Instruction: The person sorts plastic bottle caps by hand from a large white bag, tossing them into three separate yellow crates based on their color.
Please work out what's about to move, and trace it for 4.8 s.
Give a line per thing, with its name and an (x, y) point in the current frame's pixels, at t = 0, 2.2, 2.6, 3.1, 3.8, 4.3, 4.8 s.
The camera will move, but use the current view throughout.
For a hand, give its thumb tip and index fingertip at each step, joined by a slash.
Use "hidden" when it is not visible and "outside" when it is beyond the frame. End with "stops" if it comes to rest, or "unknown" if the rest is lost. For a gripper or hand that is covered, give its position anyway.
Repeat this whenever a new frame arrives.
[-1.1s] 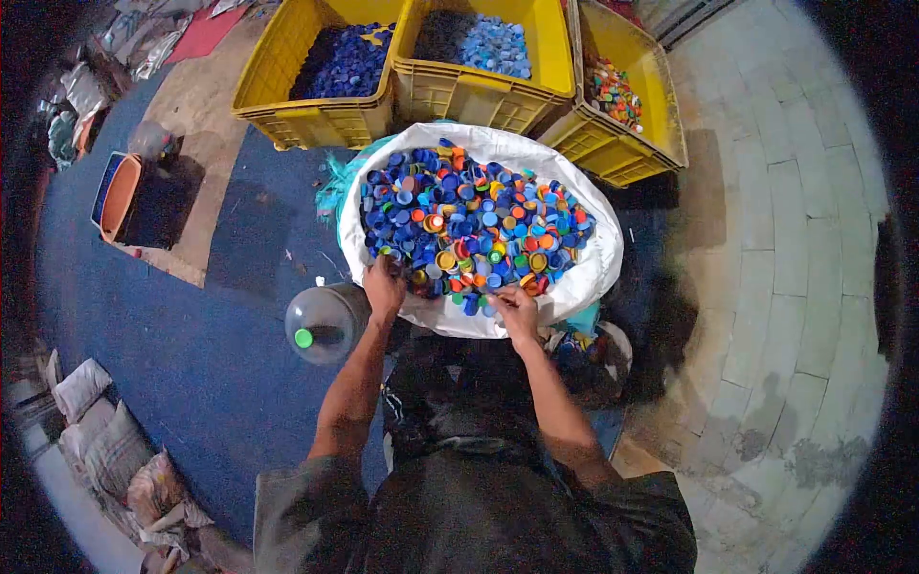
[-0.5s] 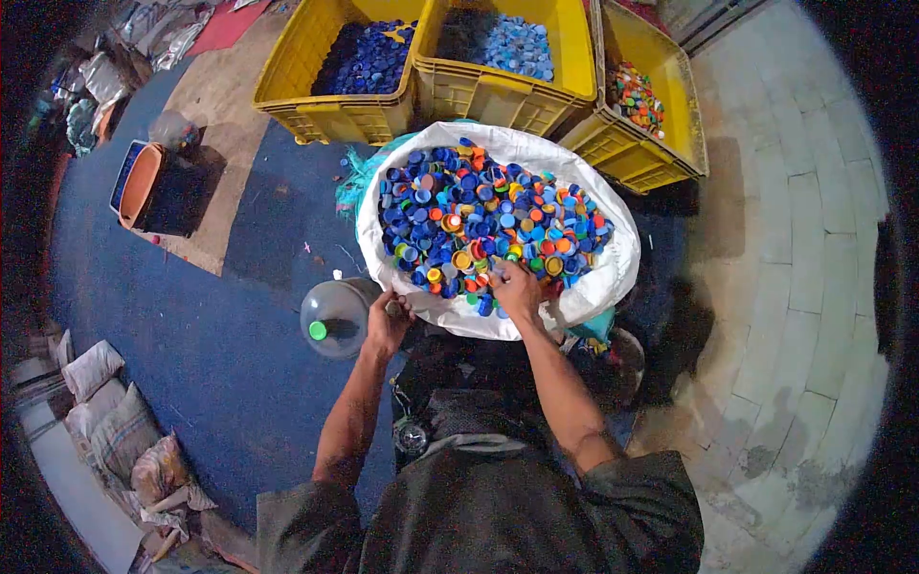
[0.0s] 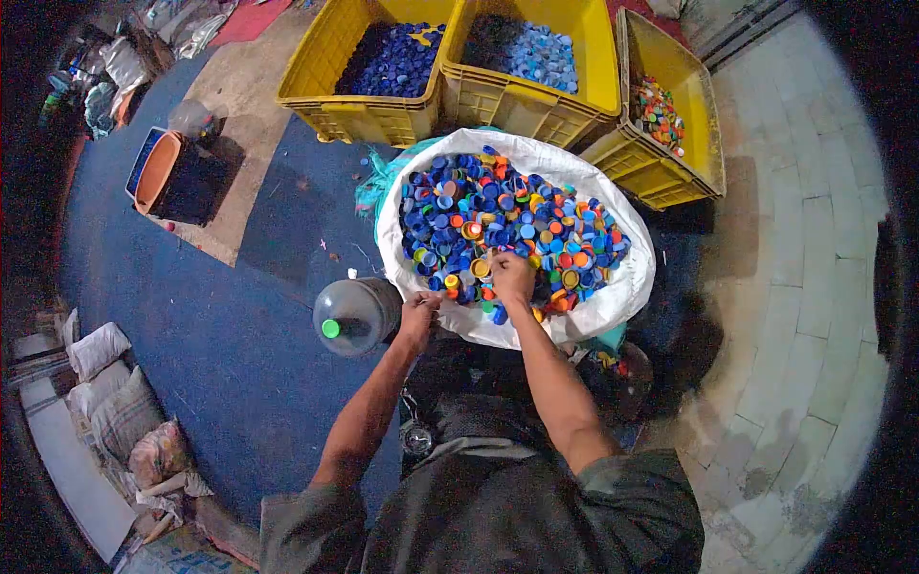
handful of light blue bottle caps: hidden hidden hidden hidden (617, 300) (615, 350) (606, 275)
left hand: (439, 294)/(437, 297) (550, 226)/(544, 225) (465, 341)/(469, 344) (473, 340)/(472, 340) (541, 283)/(526, 272) (547, 268)/(542, 246) (514, 282)/(515, 274)
right hand: (490, 261)/(495, 260) (669, 273)/(666, 267) (592, 310)/(600, 301) (555, 274)/(564, 245) (626, 293)/(620, 288) (627, 342)/(620, 341) (594, 277)/(604, 270)

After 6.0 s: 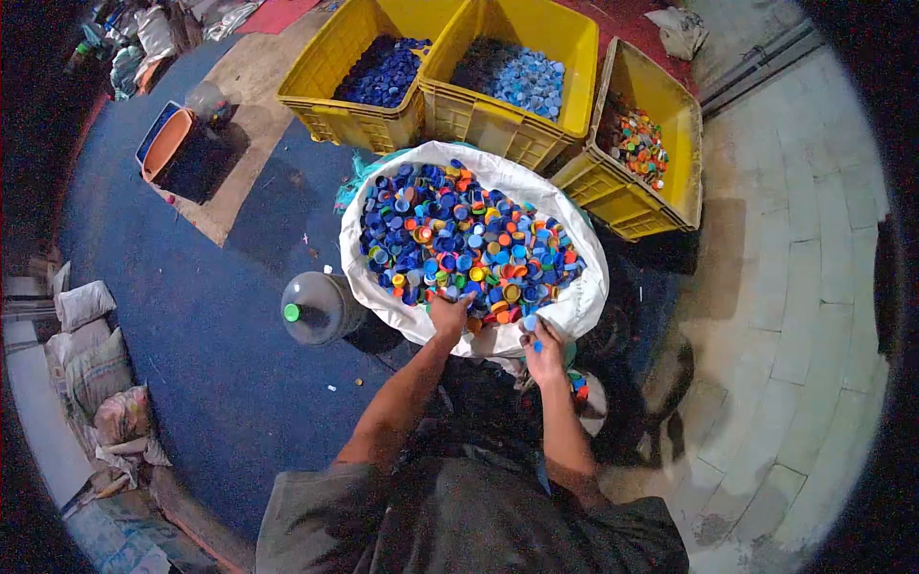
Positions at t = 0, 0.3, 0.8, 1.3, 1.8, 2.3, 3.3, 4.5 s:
handful of light blue bottle caps: (533, 329) (525, 333) (518, 328) (508, 331) (493, 305) hidden hidden hidden
handful of light blue bottle caps: (451, 294) (448, 293) (452, 296) (434, 297) (446, 269) hidden hidden hidden
left hand: (473, 294)/(455, 295) (469, 296)/(451, 298) (471, 298)/(455, 296) (439, 285)/(449, 286) (448, 237)/(458, 249) (466, 88)/(467, 114) (374, 322)/(375, 329) (414, 270)/(395, 251)
right hand: (537, 323)/(533, 315) (531, 328)/(526, 322) (524, 324)/(520, 318) (512, 312)/(505, 312) (505, 289)/(499, 281) (597, 168)/(590, 158) (440, 254)/(454, 223) (472, 321)/(468, 318)

